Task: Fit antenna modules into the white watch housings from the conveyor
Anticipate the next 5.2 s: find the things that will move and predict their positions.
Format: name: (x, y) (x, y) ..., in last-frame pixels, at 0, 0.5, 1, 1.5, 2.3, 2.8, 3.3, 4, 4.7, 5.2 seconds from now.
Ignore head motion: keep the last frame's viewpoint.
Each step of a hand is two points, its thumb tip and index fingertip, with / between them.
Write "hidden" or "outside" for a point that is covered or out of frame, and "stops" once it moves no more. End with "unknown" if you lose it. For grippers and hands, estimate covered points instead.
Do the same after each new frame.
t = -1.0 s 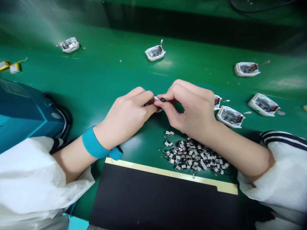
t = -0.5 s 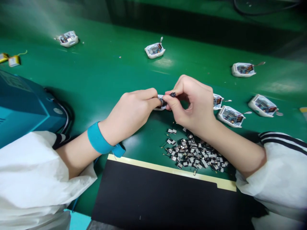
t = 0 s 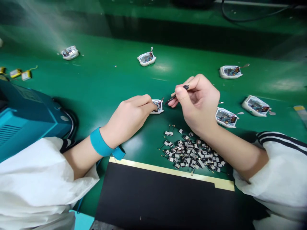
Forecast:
white watch housing: (156, 107) (157, 107) (157, 109) (163, 113) (163, 111) (159, 110) (158, 111) (154, 106) (119, 62) (119, 62)
white watch housing: (147, 59) (147, 59) (147, 59) (147, 59) (147, 59) (147, 59) (147, 59) (147, 59) (158, 86) (148, 107)
thin black pry tool: (179, 92) (187, 88) hidden hidden hidden hidden hidden hidden hidden (163, 104)
left hand: (155, 109)/(157, 111) (155, 114)/(160, 101) (153, 115)/(161, 87) (156, 123)/(162, 89) (158, 123)/(158, 90) (159, 121)/(154, 99) (157, 121)/(152, 99) (154, 115)/(149, 92) (143, 90)/(148, 83) (164, 134)/(161, 135)
right hand: (175, 89)/(177, 94) (176, 91)/(175, 96) (161, 109)/(163, 110) (161, 107)/(165, 110) (164, 103)/(163, 108) (162, 111)/(159, 110) (158, 106)/(159, 109) (137, 63)/(126, 53) (161, 92)/(156, 73) (153, 108)/(148, 106)

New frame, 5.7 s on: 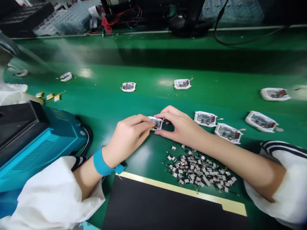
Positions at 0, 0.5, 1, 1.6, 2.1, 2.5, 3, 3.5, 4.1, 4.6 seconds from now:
white watch housing: (155, 123) (156, 124) (158, 124) (160, 126) (162, 127) (162, 126) (155, 126) (151, 128) (151, 130) (150, 132)
thin black pry tool: (166, 121) (167, 122) (167, 121) (168, 122) (168, 122) (170, 119) (173, 121) (167, 123) (166, 126) (167, 122)
left hand: (152, 128)/(157, 128) (156, 128)/(158, 129) (158, 126)/(159, 127) (158, 126)/(156, 127) (159, 126)/(158, 127) (159, 127)/(158, 128) (157, 129)/(158, 130) (156, 128)/(157, 131) stops
right hand: (158, 132)/(154, 118) (158, 131)/(153, 121) (158, 131)/(154, 121) (159, 132)/(156, 124) (160, 132)/(156, 124) (163, 124)/(158, 120) (169, 124)/(169, 123) (163, 126)/(164, 127) (162, 127)/(163, 130) (159, 124)/(166, 130)

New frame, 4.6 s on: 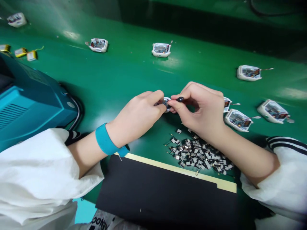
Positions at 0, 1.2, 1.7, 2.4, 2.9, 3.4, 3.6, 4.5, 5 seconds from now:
white watch housing: (166, 105) (172, 117) (175, 118) (174, 114) (173, 115) (169, 115) (170, 115) (144, 48) (137, 50)
white watch housing: (161, 49) (161, 49) (161, 49) (161, 49) (161, 49) (161, 49) (161, 49) (192, 90) (181, 107)
left hand: (161, 106)/(161, 110) (169, 126)/(178, 91) (171, 126)/(177, 91) (175, 126)/(169, 96) (172, 125)/(164, 102) (172, 123)/(164, 103) (174, 123)/(164, 101) (146, 57)/(146, 43) (180, 132)/(179, 134)
right hand: (170, 101)/(177, 108) (175, 114)/(175, 115) (180, 111)/(169, 114) (172, 105)/(170, 107) (171, 109)/(169, 110) (168, 108)/(166, 109) (168, 102)/(164, 106) (185, 99)/(186, 86) (182, 97)/(173, 96)

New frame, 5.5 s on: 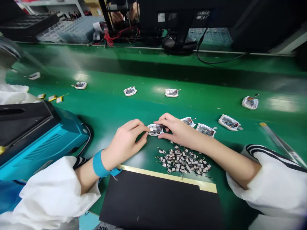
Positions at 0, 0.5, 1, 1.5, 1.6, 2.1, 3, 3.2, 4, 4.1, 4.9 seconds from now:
thin black pry tool: (166, 128) (159, 128) (160, 127) (160, 127) (160, 127) (160, 127) (160, 127) (161, 125) (164, 126) (162, 126) (157, 130)
right hand: (158, 137)/(152, 124) (151, 138)/(147, 126) (151, 137)/(149, 128) (152, 137)/(149, 126) (152, 138)/(149, 127) (152, 137)/(149, 126) (152, 137)/(149, 126) (154, 132)/(152, 125) (162, 128)/(164, 128) (160, 127)/(162, 128) (154, 131)/(160, 136)

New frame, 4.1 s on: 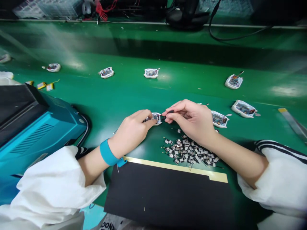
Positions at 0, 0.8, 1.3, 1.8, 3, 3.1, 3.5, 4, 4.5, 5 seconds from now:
white watch housing: (154, 118) (155, 120) (154, 120) (166, 121) (164, 125) (163, 123) stops
thin black pry tool: (170, 112) (163, 118) (164, 116) (190, 106) hidden hidden hidden hidden hidden hidden
left hand: (156, 123)/(157, 122) (154, 122)/(154, 123) (152, 121)/(152, 124) (155, 127)/(165, 106) (166, 133)/(167, 102) (165, 131)/(166, 102) (166, 131)/(163, 104) (168, 130)/(160, 109) (168, 130)/(160, 111) (167, 130)/(159, 115)
right hand: (167, 114)/(170, 115) (160, 119)/(167, 125) (158, 118)/(169, 123) (180, 109)/(181, 111) (164, 120)/(162, 121) (166, 121)/(161, 119) (165, 116)/(163, 118) (162, 115)/(162, 116) (163, 116)/(163, 116) (164, 119)/(167, 122)

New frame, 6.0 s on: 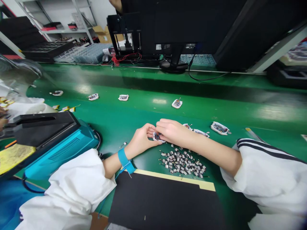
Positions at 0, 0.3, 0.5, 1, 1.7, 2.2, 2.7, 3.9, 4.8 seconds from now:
white watch housing: (159, 137) (159, 137) (159, 136) (146, 132) (128, 101) stops
white watch housing: (123, 98) (123, 98) (123, 98) (134, 100) (158, 125) (155, 129) (155, 130) stops
thin black pry tool: hidden hidden hidden hidden (169, 122) (165, 125) (165, 126) (161, 129) (162, 129)
small black and silver antenna module: hidden hidden hidden hidden hidden hidden (154, 145) (154, 130) (155, 130)
left hand: (163, 143)/(156, 132) (163, 144)/(156, 130) (164, 144)/(157, 130) (151, 136)/(148, 126) (175, 150)/(176, 148) (158, 145)/(160, 146) (157, 146)/(158, 144) (153, 133)/(155, 133) (154, 132)/(156, 132)
right hand: (157, 134)/(158, 134) (154, 126)/(153, 128) (131, 102)/(131, 94) (135, 101)/(137, 98) (162, 130)/(162, 123) (158, 127)/(158, 126) (159, 127)/(158, 127) (156, 136)/(153, 127) (157, 136)/(156, 129)

